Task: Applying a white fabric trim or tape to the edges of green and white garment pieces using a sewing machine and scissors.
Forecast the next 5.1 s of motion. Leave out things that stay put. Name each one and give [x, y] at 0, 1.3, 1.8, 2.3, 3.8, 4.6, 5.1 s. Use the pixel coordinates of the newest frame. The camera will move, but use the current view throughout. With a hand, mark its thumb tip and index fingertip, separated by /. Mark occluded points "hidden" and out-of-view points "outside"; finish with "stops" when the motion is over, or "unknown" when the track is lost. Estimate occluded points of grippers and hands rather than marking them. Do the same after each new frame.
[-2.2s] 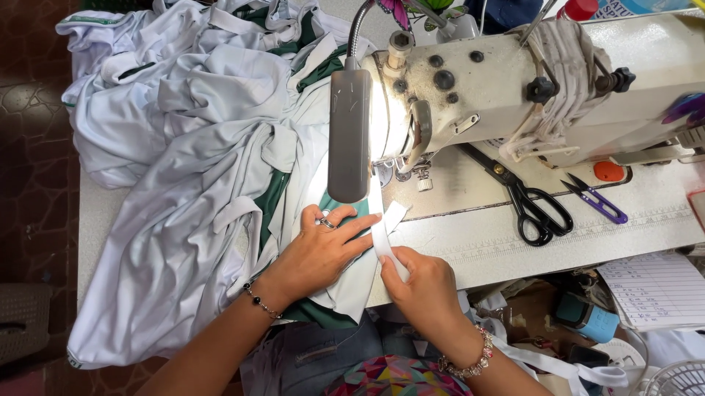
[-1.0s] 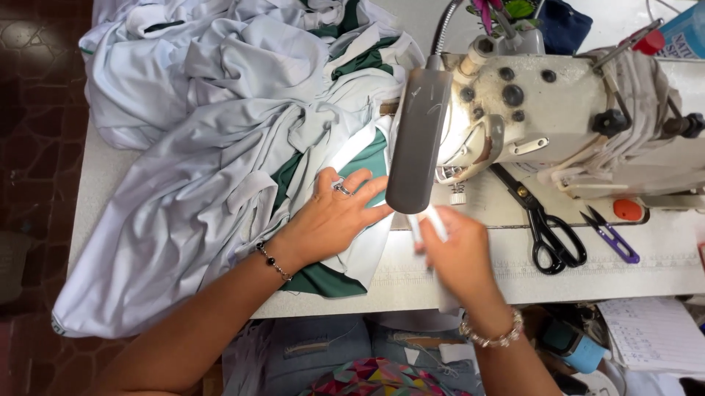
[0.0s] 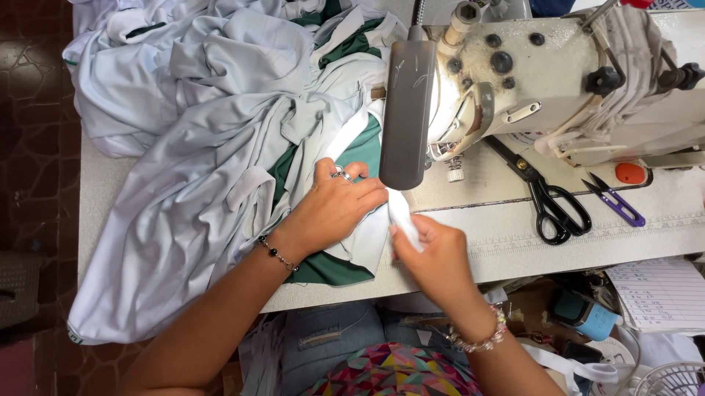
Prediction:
white fabric trim strip: [402, 220] [394, 237] [397, 223] [408, 222] [390, 230] [428, 220] [411, 228]
left hand: [365, 199]/[378, 199] [380, 210]/[376, 207] [384, 193]/[384, 185] [379, 187]/[381, 186] [385, 232]/[387, 222] [383, 218]/[387, 219] [377, 221]/[397, 216]
right hand: [394, 231]/[391, 227] [401, 216]/[396, 194] [412, 197]/[395, 173] [411, 220]/[412, 216] [394, 254]/[395, 253] [432, 234]/[433, 228] [407, 253]/[409, 240]

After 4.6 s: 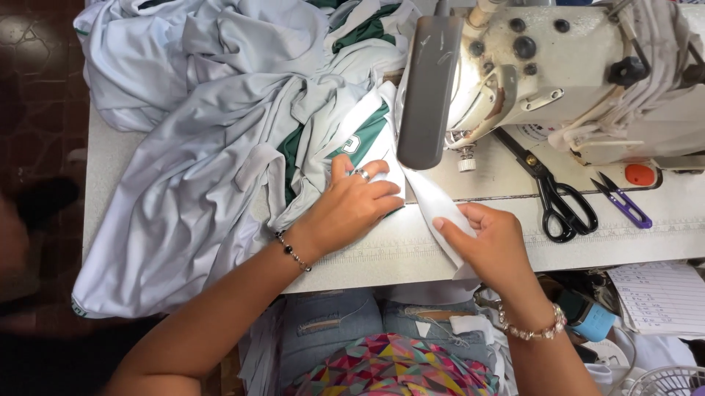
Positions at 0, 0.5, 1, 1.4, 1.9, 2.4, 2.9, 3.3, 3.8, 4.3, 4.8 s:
white and green jersey: [248, 165] [252, 166] [252, 159] [250, 160] [247, 165] [241, 152] [237, 145] [239, 163] [239, 160] [224, 169] [218, 128]
white fabric trim strip: [436, 209] [418, 216] [411, 218] [400, 216] [401, 210] [402, 175] [418, 182] [398, 233] [397, 238] [441, 217] [417, 190]
left hand: [391, 205]/[395, 206] [385, 207]/[405, 203] [383, 209]/[394, 210] [379, 209]/[395, 210] [372, 205]/[391, 205] [366, 167]/[387, 170] [367, 155]/[382, 156] [397, 210]/[398, 192] [401, 220]/[397, 195] [290, 197]/[302, 147] outside
right hand: [440, 223]/[440, 218] [414, 240]/[416, 228] [409, 237]/[415, 237] [398, 247]/[406, 249] [404, 225]/[407, 222] [407, 185]/[411, 183] [417, 188]/[417, 184] [398, 302]/[401, 276] [394, 303]/[392, 277] [475, 266]/[482, 237] [320, 222]/[324, 235]

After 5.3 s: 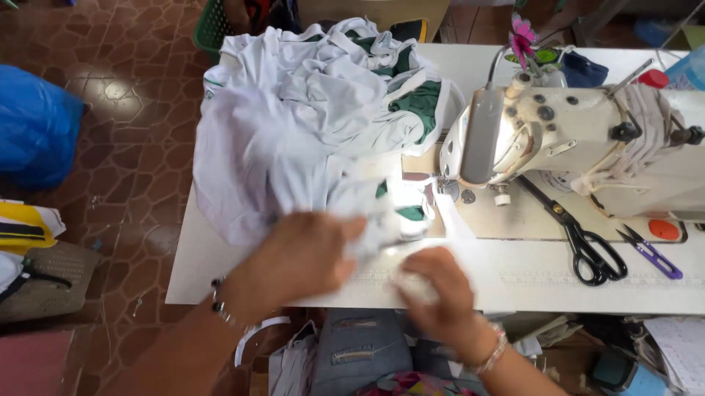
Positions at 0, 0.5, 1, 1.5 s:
white and green jersey: [297, 181] [357, 243] [352, 237] [341, 235]
left hand: [347, 263]/[353, 241] [359, 199]/[366, 191] [353, 238]/[363, 249] [369, 260]/[369, 262]
right hand: [395, 284]/[403, 269] [403, 353]/[390, 350] [427, 387]/[411, 380] [425, 339]/[432, 335]

